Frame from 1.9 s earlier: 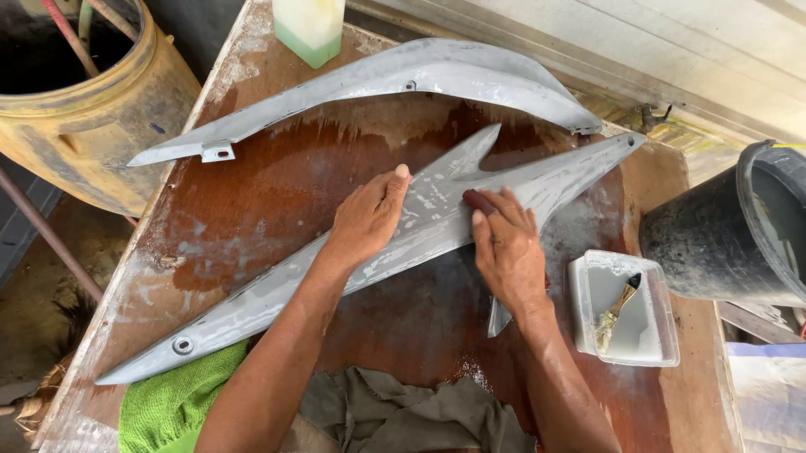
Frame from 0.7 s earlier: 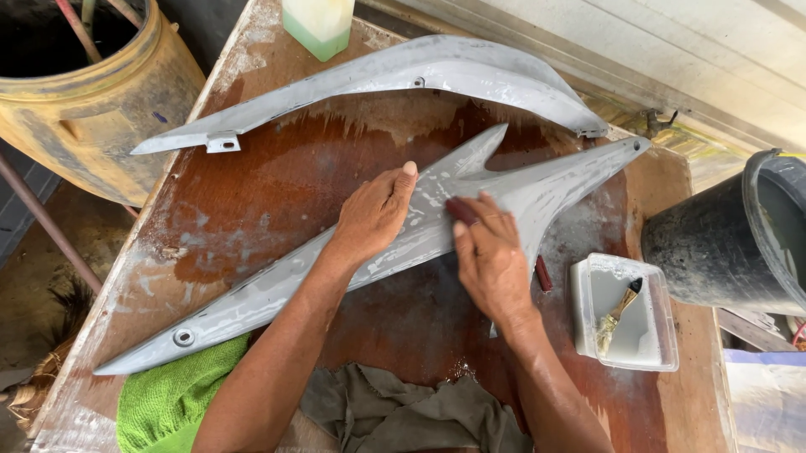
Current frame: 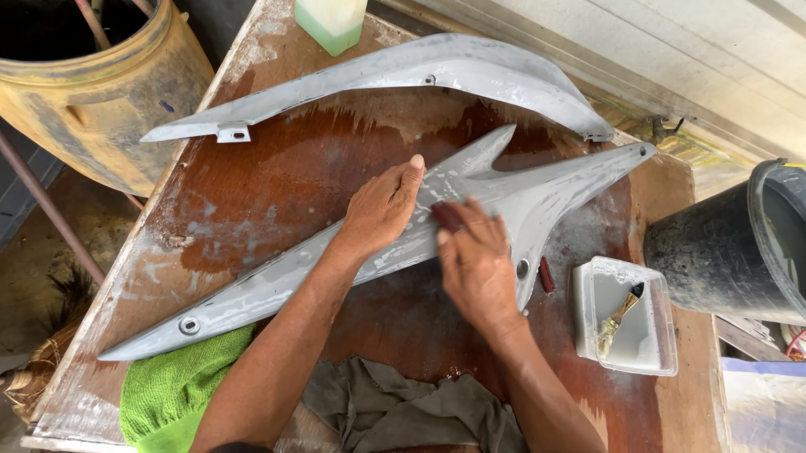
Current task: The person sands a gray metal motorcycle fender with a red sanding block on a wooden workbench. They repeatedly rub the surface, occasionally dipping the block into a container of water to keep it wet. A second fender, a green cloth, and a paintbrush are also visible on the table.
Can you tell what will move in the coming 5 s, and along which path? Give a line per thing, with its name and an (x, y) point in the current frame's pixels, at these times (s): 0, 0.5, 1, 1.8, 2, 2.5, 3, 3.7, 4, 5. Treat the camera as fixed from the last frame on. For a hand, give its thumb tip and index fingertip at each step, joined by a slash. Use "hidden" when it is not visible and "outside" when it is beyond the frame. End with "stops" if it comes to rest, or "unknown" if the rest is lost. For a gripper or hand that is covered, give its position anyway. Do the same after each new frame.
dark red sanding block: (446, 215) (450, 206) (424, 208) (432, 190) (443, 176) (482, 164) (469, 192) (481, 190) (486, 185) (497, 192)
gray forked, pointed fender panel: (424, 219) (420, 223) (417, 224) (418, 226) (419, 226) (423, 222) (435, 212) (446, 205) stops
left hand: (413, 162)/(422, 177) (407, 161)/(419, 175) (406, 159)/(418, 167) (402, 160)/(416, 180) (401, 161)/(417, 180) (411, 164)/(420, 175) (432, 211)/(437, 192) (442, 212)/(438, 201) (439, 211)/(437, 195) (446, 231)/(438, 193)
right hand: (442, 232)/(437, 223) (439, 223)/(439, 209) (418, 230)/(418, 215) (433, 206)/(423, 196) (449, 190)/(438, 174) (490, 178)/(474, 158) (468, 208)/(457, 190) (481, 205)/(471, 196) (485, 198)/(478, 195) (497, 202)/(491, 217)

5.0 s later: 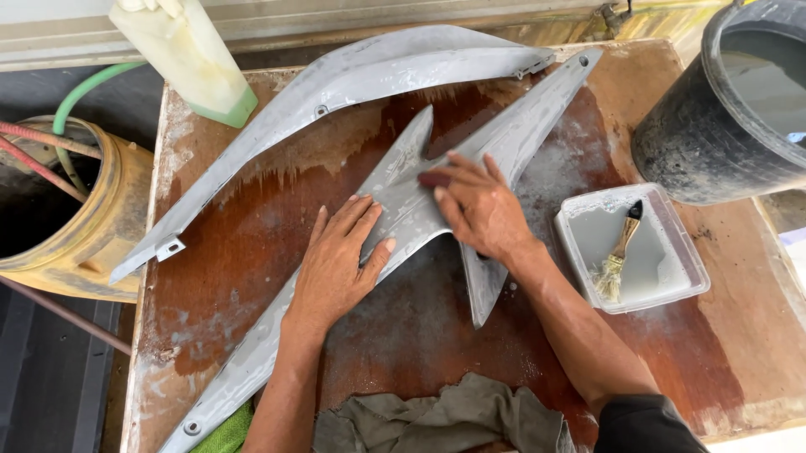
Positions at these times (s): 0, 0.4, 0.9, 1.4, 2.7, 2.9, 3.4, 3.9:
dark red sanding block: (433, 180) (453, 169) (431, 197) (417, 208) (431, 191) (431, 192) (420, 205) (416, 206)
right hand: (435, 191)/(443, 205) (452, 182)/(454, 194) (429, 212)/(434, 222) (416, 227)/(420, 232) (425, 225)/(424, 192) (426, 219)/(424, 189) (421, 221)/(416, 210) (419, 220)/(420, 222)

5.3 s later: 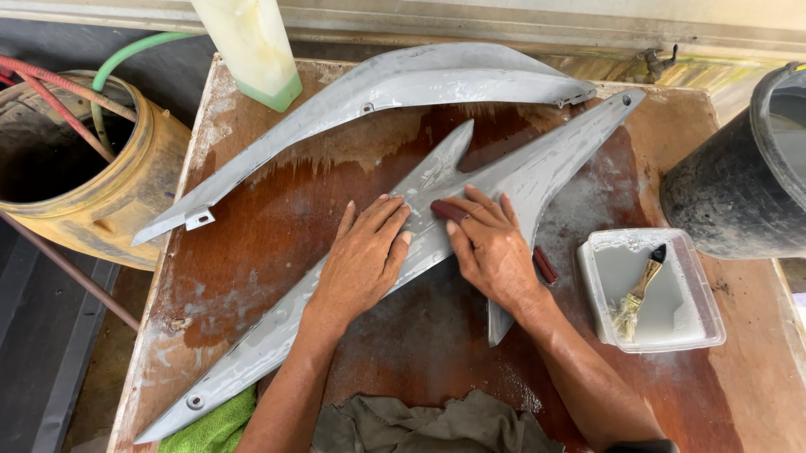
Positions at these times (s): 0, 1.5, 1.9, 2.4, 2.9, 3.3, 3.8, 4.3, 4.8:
dark red sanding block: (447, 210) (416, 226) (410, 227) (445, 200) (459, 193) (448, 202) (420, 223) (430, 212) (559, 227)
left hand: (409, 238)/(406, 211) (388, 236)/(389, 206) (388, 236)/(389, 206) (389, 236)/(389, 206) (390, 234)/(389, 205) (379, 213)/(386, 201) (337, 198)/(368, 201) (388, 226)/(385, 204) (418, 235)/(421, 215)
right hand: (446, 226)/(449, 229) (419, 243)/(410, 230) (414, 242)/(411, 240) (442, 215)/(448, 225) (457, 209)/(463, 219) (445, 218)/(448, 225) (418, 240)/(424, 244) (427, 228)/(433, 237) (551, 245)/(554, 257)

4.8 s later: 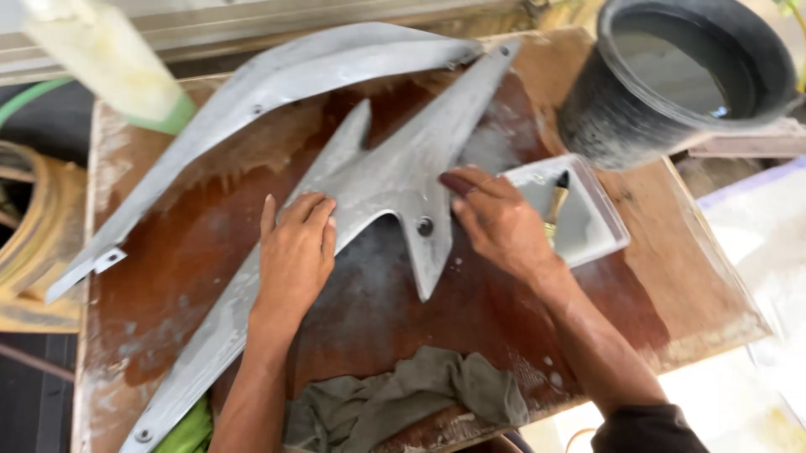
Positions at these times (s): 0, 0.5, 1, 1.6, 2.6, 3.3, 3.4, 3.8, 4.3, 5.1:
dark red sanding block: (455, 184) hidden hidden (458, 179) (332, 207) (312, 244) (323, 226) (309, 246) (286, 283) (296, 272)
gray forked, pointed fender panel: (343, 205) (330, 220) (330, 220) (330, 220) (354, 208) (360, 211) (361, 213) (357, 218) (365, 213) (366, 214)
left hand: (331, 221)/(332, 202) (545, 225)/(548, 193) (555, 224)/(545, 214) (435, 213)/(429, 204) (334, 281)/(285, 233) (267, 257)/(286, 254) (265, 262)/(289, 255) (242, 246)/(283, 242) (245, 236)/(291, 233) (247, 239)/(289, 237)
right hand: (450, 202)/(459, 212) (551, 223)/(546, 191) (562, 208)/(556, 188) (464, 192)/(460, 200) (329, 231)/(345, 227) (313, 259)/(317, 256) (323, 241)/(331, 237) (310, 260)/(314, 255) (291, 297)/(283, 286) (299, 285)/(291, 275)

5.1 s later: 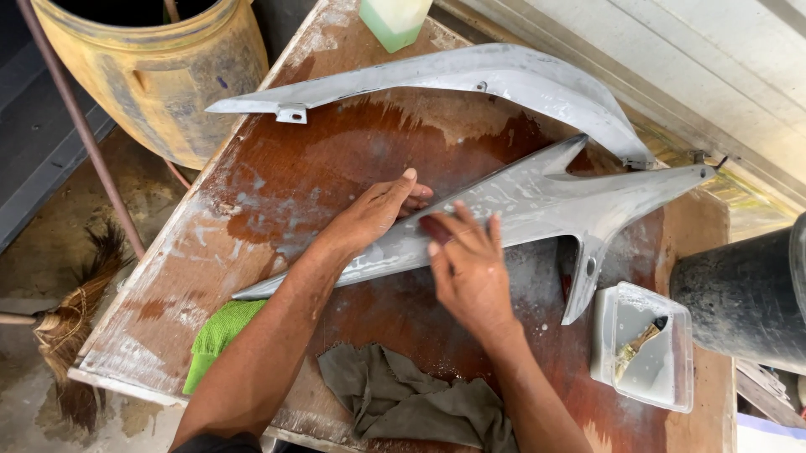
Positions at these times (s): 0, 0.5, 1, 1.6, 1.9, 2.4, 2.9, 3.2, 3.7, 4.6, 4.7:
dark red sanding block: (435, 229) (453, 213) (445, 217) (479, 200) (445, 219) (463, 215) (494, 211) (492, 212) (505, 205) (483, 209) (484, 207)
gray forked, pointed fender panel: (472, 216) (480, 213) (481, 210) (477, 211) (482, 210) stops
left hand: (413, 173)/(429, 194) (415, 181)/(428, 195) (416, 184)/(429, 198) (416, 187)/(429, 199) (416, 187)/(431, 197) (422, 195)/(433, 195) (443, 228)/(454, 204) (443, 233)/(457, 215) (446, 232)/(454, 218) stops
right hand: (432, 242)/(425, 228) (452, 225)/(449, 224) (446, 229)/(438, 225) (476, 212)/(475, 218) (443, 235)/(437, 225) (464, 229)/(456, 224) (496, 224)/(490, 224) (492, 223)/(487, 231) (504, 216)/(499, 224) (480, 222)/(473, 216) (482, 219)/(475, 218)

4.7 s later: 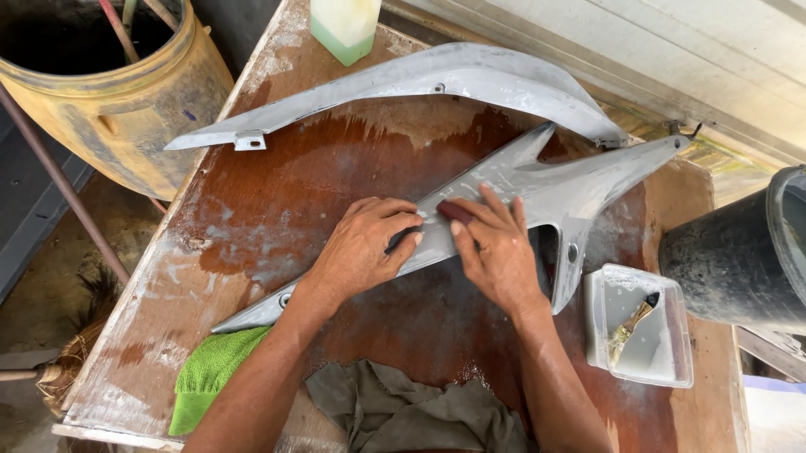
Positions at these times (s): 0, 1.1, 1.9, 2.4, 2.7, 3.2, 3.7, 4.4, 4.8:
dark red sanding block: (453, 211) (445, 204) (477, 190) (508, 182) (459, 214) (435, 228) (421, 234) (399, 248) (412, 240)
gray forked, pointed fender panel: (456, 214) (450, 219) (452, 219) (450, 221) (448, 219) (441, 222) (432, 226) (427, 231) (425, 234)
left hand: (413, 238)/(420, 224) (413, 241)/(419, 227) (411, 242)/(418, 228) (410, 243)/(418, 227) (409, 242)/(418, 228) (389, 210)/(412, 200) (366, 203)/(409, 205) (345, 186)/(404, 203) (345, 183)/(404, 202)
right hand: (453, 224)/(447, 224) (448, 214)/(450, 225) (478, 201)/(475, 208) (506, 191)/(506, 201) (461, 228)/(453, 222) (437, 241)/(431, 242) (422, 249)/(418, 247) (397, 264)/(391, 249) (411, 257)/(406, 241)

